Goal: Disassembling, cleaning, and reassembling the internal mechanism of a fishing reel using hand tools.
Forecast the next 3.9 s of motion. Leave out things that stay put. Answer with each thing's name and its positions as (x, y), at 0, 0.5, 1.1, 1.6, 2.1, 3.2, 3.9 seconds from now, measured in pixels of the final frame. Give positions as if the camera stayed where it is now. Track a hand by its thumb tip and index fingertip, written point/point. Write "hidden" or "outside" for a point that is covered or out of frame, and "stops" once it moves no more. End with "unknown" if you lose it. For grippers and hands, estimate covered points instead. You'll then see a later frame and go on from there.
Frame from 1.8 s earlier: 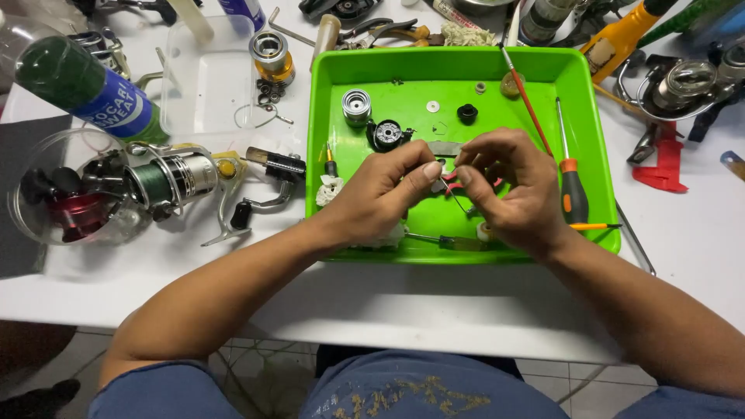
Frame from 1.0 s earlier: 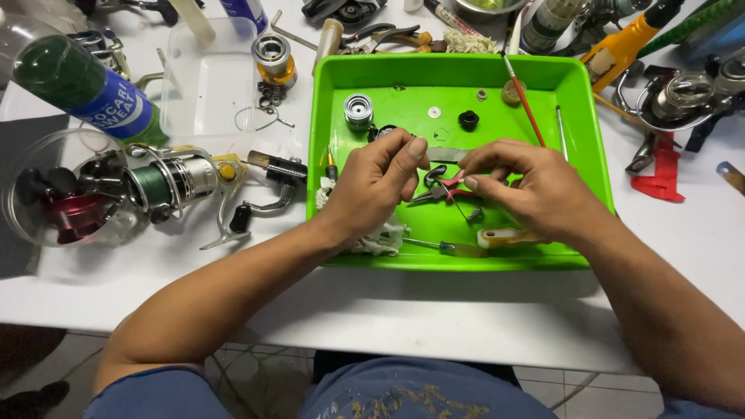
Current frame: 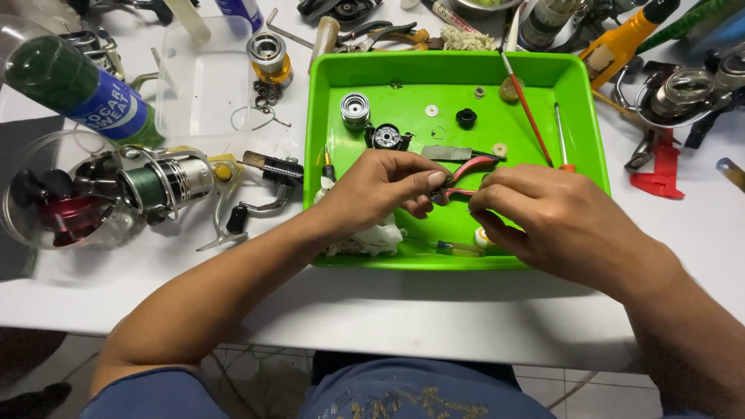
bail wire assembly with black arm: (443, 194) (450, 201) (444, 209) (440, 186) (444, 210) (446, 207) (445, 201)
small white cloth wad: hidden hidden hidden (455, 300) (461, 201) hidden (460, 196)
left hand: (442, 179)/(456, 178) (443, 202)/(462, 195) (441, 198)/(447, 182) (429, 181)/(447, 160) (438, 206)/(456, 186) (441, 202)/(457, 180) (440, 197)/(455, 179)
right hand: (481, 217)/(482, 213) (483, 227)/(481, 219) (484, 261)/(464, 247) (472, 311)/(465, 293) (465, 203)/(471, 193) (465, 198)/(463, 193) (466, 201)/(470, 194)

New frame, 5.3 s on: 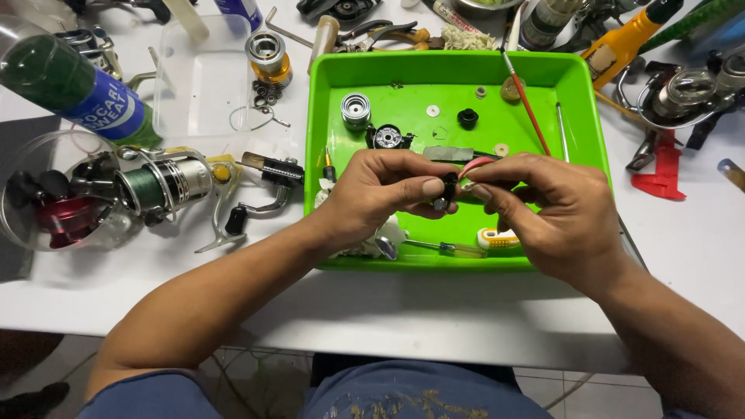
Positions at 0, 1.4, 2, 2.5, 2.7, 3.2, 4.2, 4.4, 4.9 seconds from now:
bail wire assembly with black arm: (445, 194) (447, 206) (447, 210) (444, 193) (445, 196) (447, 204) (445, 200) stops
small white cloth wad: (467, 186) (460, 192) (459, 195) (481, 171) (467, 181) (459, 187) (460, 185) (457, 183) (487, 168)
left hand: (437, 189)/(454, 172) (447, 207)/(457, 188) (452, 211)/(460, 192) (438, 185)/(454, 171) (439, 189)/(453, 174) (449, 201)/(460, 185) (438, 191)/(451, 181) stops
right hand: (475, 192)/(472, 179) (465, 194)/(466, 193) (464, 196)/(465, 195) (490, 170)/(495, 172) (474, 183)/(477, 182) (463, 191)/(464, 185) (465, 190)/(474, 183) (460, 192)/(465, 182) (496, 168)/(501, 170)

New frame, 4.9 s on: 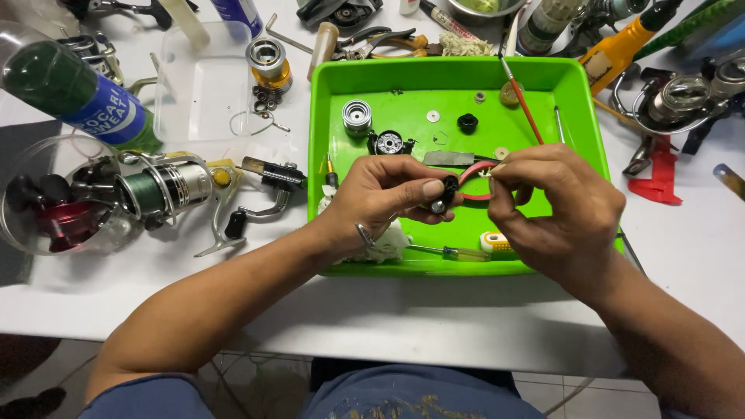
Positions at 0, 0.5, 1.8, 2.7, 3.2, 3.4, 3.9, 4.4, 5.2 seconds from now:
bail wire assembly with black arm: (442, 199) (444, 201) (440, 201) (442, 205) (440, 207) (440, 209) (439, 211) (435, 185) (446, 183)
small white cloth wad: (487, 172) (457, 185) (452, 191) (474, 203) (450, 204) (453, 207) (534, 150) (533, 191) hidden
left hand: (439, 190)/(451, 179) (440, 191)/(452, 182) (439, 191)/(450, 183) (441, 193)/(450, 190) (442, 195)/(451, 193) (441, 197)/(449, 196) (436, 199)/(448, 196) (431, 176)/(443, 167) (435, 182)/(447, 168)
right hand: (496, 173)/(500, 174) (467, 190)/(468, 185) (463, 198)/(459, 190) (483, 209)/(484, 200) (471, 215)/(463, 201) (470, 210)/(466, 204) (540, 158)/(558, 143) (540, 195)/(538, 185) (439, 211)/(474, 194)

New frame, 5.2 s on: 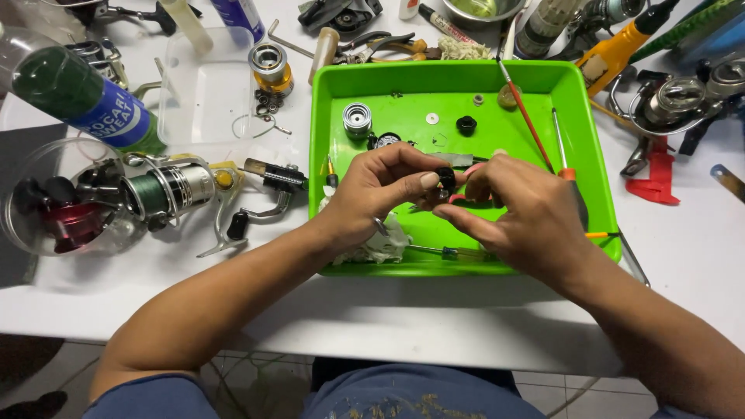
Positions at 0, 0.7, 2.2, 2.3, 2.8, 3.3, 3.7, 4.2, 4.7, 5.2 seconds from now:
bail wire assembly with black arm: (443, 183) (445, 179) (453, 197) (455, 181) (454, 169) (447, 175) (443, 178) stops
thin red paintbrush: (525, 115) (525, 115) (525, 115) (525, 115) (525, 115) (525, 115) (525, 115) (538, 90) (640, 67) (590, 90)
left hand: (433, 182)/(445, 168) (432, 178)/(435, 170) (430, 166)/(440, 173) (408, 144)/(439, 165) (432, 184)/(438, 137) (438, 186)/(430, 142) (436, 190)/(434, 148) (437, 189)/(435, 140) stops
right hand: (437, 211)/(471, 194) (448, 197)/(449, 212) (454, 214)/(461, 178) (458, 199)/(474, 164) (456, 183)/(475, 154) (440, 199)/(451, 166) (539, 120)/(553, 105) (539, 123)/(551, 106) (619, 50)/(595, 67) (571, 84)/(559, 87)

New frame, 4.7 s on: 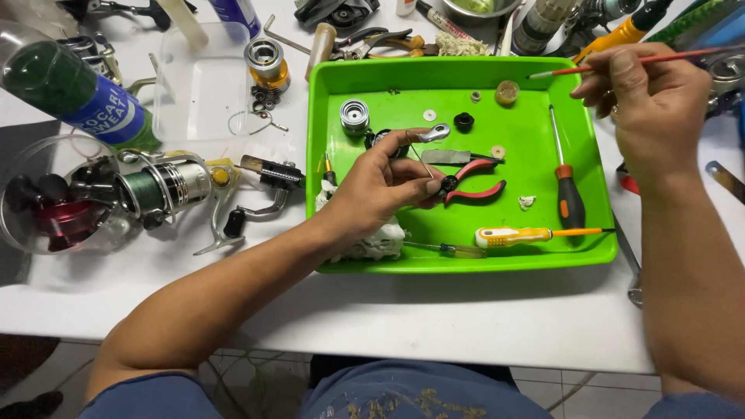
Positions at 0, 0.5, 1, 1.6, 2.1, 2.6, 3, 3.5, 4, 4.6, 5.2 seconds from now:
thin red paintbrush: (638, 62) (587, 85) (583, 85) (607, 96) (578, 148) (570, 154) (563, 165) (571, 160) (576, 167) (610, 79) (569, 92)
right hand: (616, 46)/(592, 63) (568, 80)/(556, 83) (566, 82)/(554, 85) (628, 73)/(607, 91) (562, 143)/(544, 149) (545, 151)/(528, 160) (538, 167)/(520, 171) (545, 160)/(525, 167) (564, 171)/(550, 160) (593, 71)/(592, 73) (556, 93)/(549, 87)

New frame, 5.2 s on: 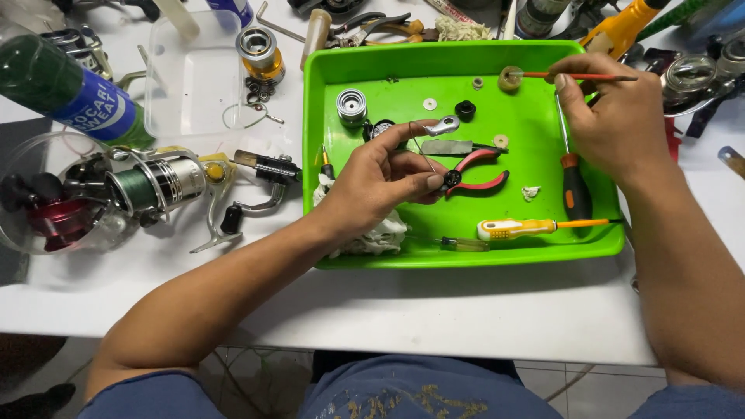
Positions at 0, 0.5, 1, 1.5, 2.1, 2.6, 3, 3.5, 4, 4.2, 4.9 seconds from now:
thin red paintbrush: (576, 77) (621, 74) (585, 106) (593, 119) (593, 140) (594, 147) (593, 148) (592, 159) (582, 175) (585, 175) (592, 167)
right hand: (562, 78)/(554, 72) (631, 51)/(631, 65) (567, 96)/(560, 119) (560, 117)/(547, 132) (561, 142)/(553, 139) (569, 144)/(559, 144) (561, 148)/(551, 147) (552, 157)/(531, 155) (538, 174)/(518, 164) (540, 171)/(521, 163) (551, 164)/(533, 155)

